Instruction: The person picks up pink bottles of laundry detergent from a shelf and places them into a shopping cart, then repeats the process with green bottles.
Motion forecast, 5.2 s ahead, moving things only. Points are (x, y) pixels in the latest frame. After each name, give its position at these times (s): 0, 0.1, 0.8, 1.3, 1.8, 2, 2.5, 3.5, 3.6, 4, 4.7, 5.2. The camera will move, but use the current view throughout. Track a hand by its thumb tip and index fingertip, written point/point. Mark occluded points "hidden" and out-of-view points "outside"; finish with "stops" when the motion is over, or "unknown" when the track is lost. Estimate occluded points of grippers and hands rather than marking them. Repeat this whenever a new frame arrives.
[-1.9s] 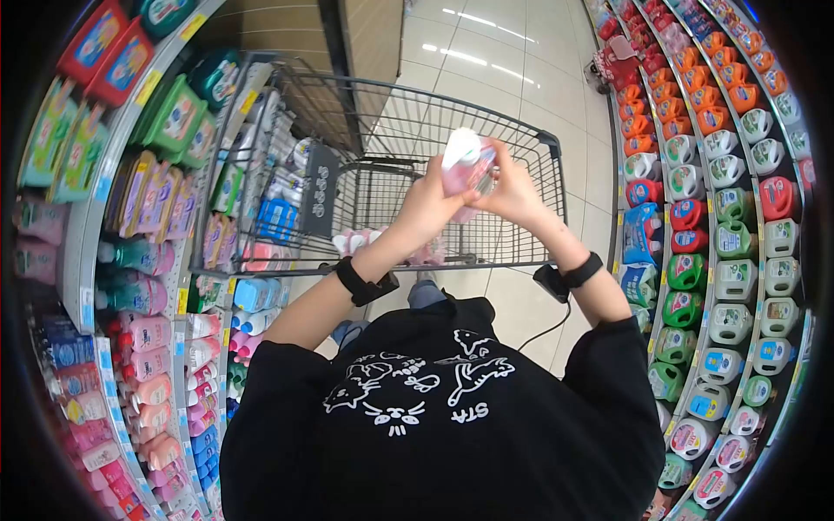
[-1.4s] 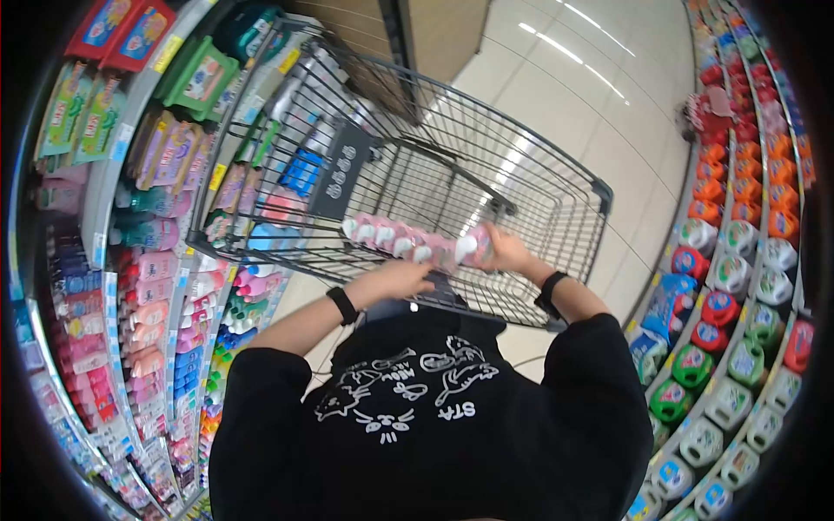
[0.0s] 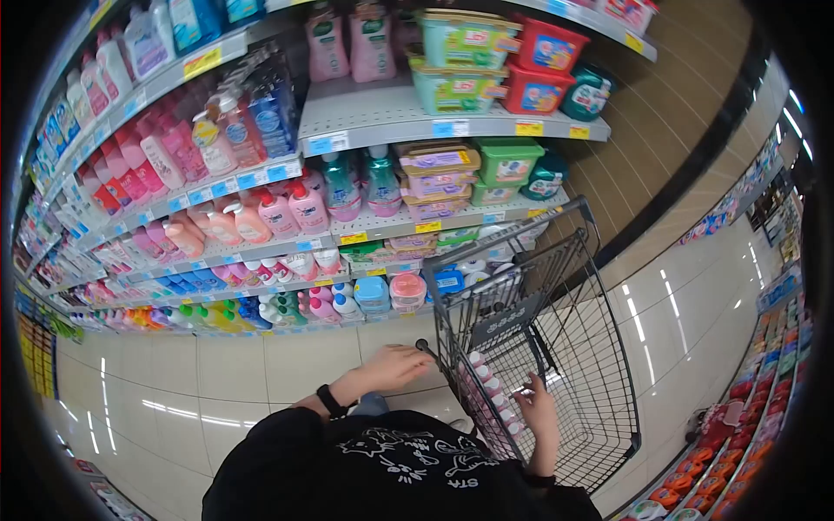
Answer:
pink pump bottle: (327, 46) (327, 46) (327, 46) (328, 43) (330, 41) (332, 48) (325, 79) (579, 409) (575, 423) (521, 445) (514, 446) hidden
left hand: (424, 369)/(429, 360) (395, 358)/(401, 350) (275, 152)/(279, 139) (323, 105)/(307, 93) (318, 106)/(302, 96) (319, 106)/(301, 96) (323, 132)/(285, 104) (485, 361)/(476, 355) (485, 356)/(475, 353) (480, 354)/(472, 353) (482, 352)/(475, 352) (402, 358)/(405, 353)
right hand: (513, 397)/(529, 374) (489, 384)/(504, 360) (299, 81)/(327, 53) (301, 50)/(347, 21) (307, 51)/(347, 24) (311, 56)/(350, 25) (290, 117)/(339, 62) (565, 425)/(603, 397) (567, 438)/(596, 411) (521, 458)/(535, 434) (517, 459)/(526, 436) (532, 395)/(538, 378)

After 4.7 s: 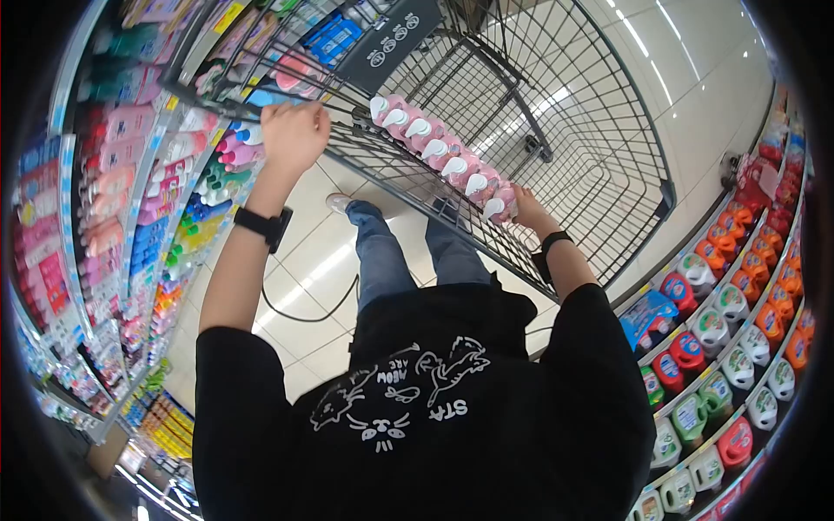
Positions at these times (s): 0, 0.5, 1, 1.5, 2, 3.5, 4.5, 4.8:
pink pump bottle: hidden hidden hidden hidden hidden (55, 241) (530, 210) (522, 220)
left hand: (324, 112)/(317, 117) (205, 205)/(209, 194) (81, 253)/(82, 243) unknown
right hand: (510, 222)/(512, 186) (439, 142)/(442, 108) unknown

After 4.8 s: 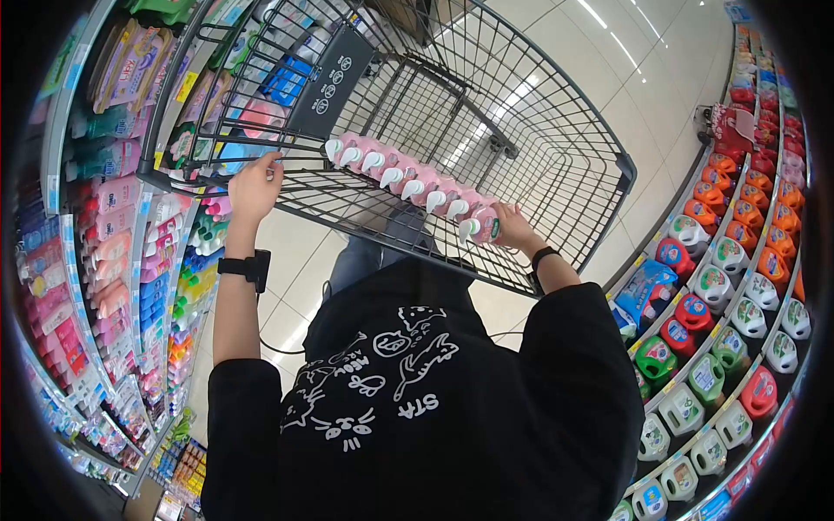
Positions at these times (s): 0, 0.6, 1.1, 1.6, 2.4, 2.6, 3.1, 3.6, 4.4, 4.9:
pink pump bottle: hidden hidden hidden hidden hidden hidden hidden (61, 296) (416, 407) (552, 237)
left hand: (279, 168)/(278, 157) (280, 167)/(280, 158) (268, 185)/(274, 162) (125, 287)/(115, 266) (57, 186)/(41, 182) (60, 183)/(42, 180) (51, 191)/(36, 188) (93, 334)/(56, 271) (376, 397)/(406, 366) (408, 226)/(402, 203)
right hand: (493, 242)/(493, 205) (496, 234)/(491, 204) (495, 196)/(500, 179) (130, 275)/(113, 236) unknown

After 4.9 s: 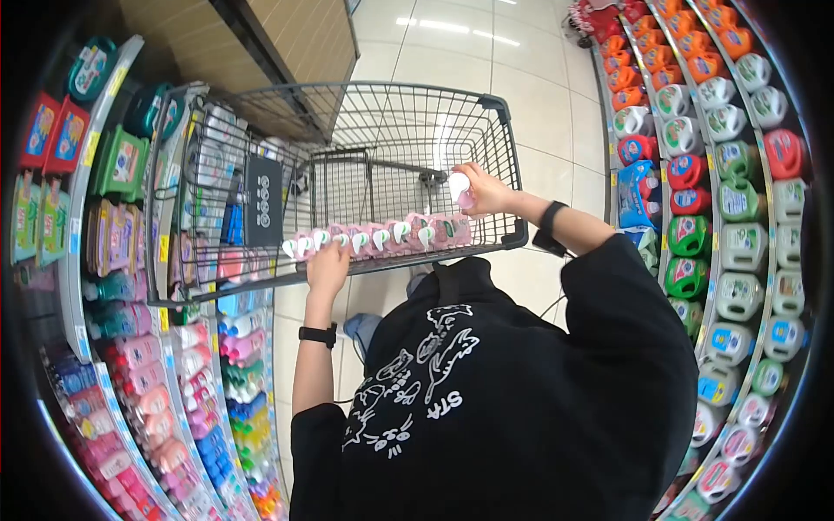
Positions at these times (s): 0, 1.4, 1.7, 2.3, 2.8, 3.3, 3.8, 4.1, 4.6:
pink pump bottle: (416, 233) (407, 219) (424, 224) (431, 237) (432, 245) (430, 246) (426, 236) (429, 242) (429, 242)
pink pump bottle: (464, 190) (445, 222) (460, 219) (469, 225) (473, 235) (472, 243) (474, 247) (472, 239) (472, 239)
left hand: (349, 254)/(339, 242) (419, 212)/(410, 206) (421, 236)/(414, 236) (437, 248)/(432, 242) (462, 255)/(451, 253) (455, 254)/(444, 252) (445, 228)/(433, 226) (351, 181)/(344, 174) (234, 381)/(224, 371)
right hand: (467, 211)/(455, 169) (432, 208)/(450, 206) (443, 226)/(465, 200) (459, 227)/(469, 202) (462, 236)/(476, 223) (460, 241)/(467, 245) (457, 240)/(458, 238) (446, 218)/(445, 207) (349, 243)/(336, 217)

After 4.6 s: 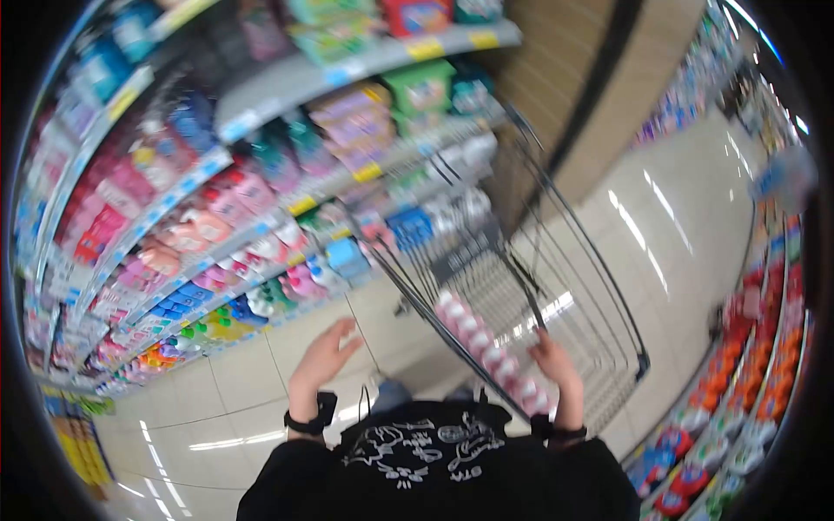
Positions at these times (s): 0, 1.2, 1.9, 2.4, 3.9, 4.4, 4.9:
pink pump bottle: (263, 31) (263, 23) (273, 29) (246, 50) (530, 284) (483, 281) (470, 280)
left hand: (361, 341)/(352, 322) (240, 78)/(229, 81) (228, 85)/(226, 85) (209, 105)/(199, 91) (433, 295)/(428, 290) stops
right hand: (529, 350)/(535, 326) (240, 53)/(268, 28) (248, 42)/(280, 18) (222, 76)/(254, 48) (517, 297)/(550, 263) (476, 293)/(494, 269) (464, 287)/(484, 270)

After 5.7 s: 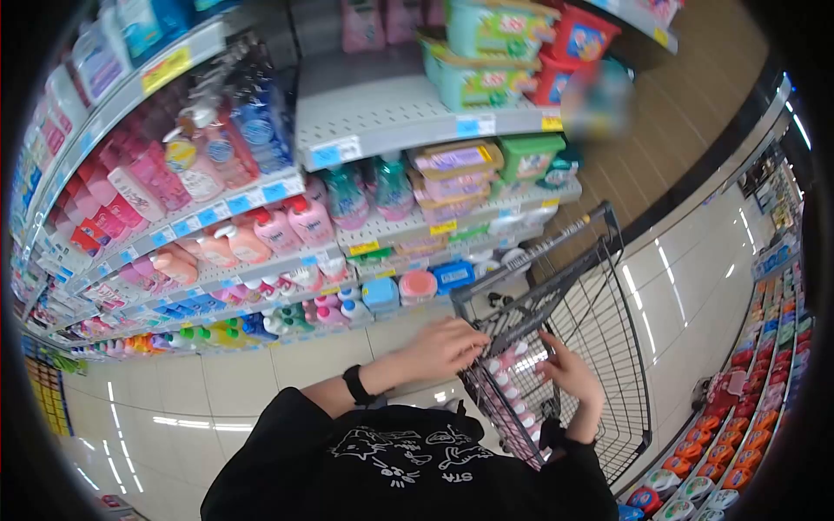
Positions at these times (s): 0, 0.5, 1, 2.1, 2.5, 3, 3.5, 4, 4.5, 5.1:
pink pump bottle: (362, 23) (362, 23) (366, 22) (369, 32) (367, 61) (470, 360) (594, 385) (530, 369) (514, 366) (520, 362)
left hand: (475, 354)/(483, 342) (333, 145)/(327, 120) (331, 149)/(341, 118) (332, 149)/(333, 119) (328, 119)/(292, 83) (439, 391)/(435, 346) (522, 381)/(529, 360) (509, 387)/(496, 384) (506, 388)/(496, 383) (508, 389)/(505, 383)
right hand: (538, 369)/(543, 334) (313, 155)/(323, 105) (329, 21)/outside (331, 51)/(382, 33) (322, 108)/(379, 73) (385, 405)/(474, 334) (575, 402)/(615, 375) (530, 379)/(551, 358) (510, 375)/(528, 356) (522, 371)/(528, 355)

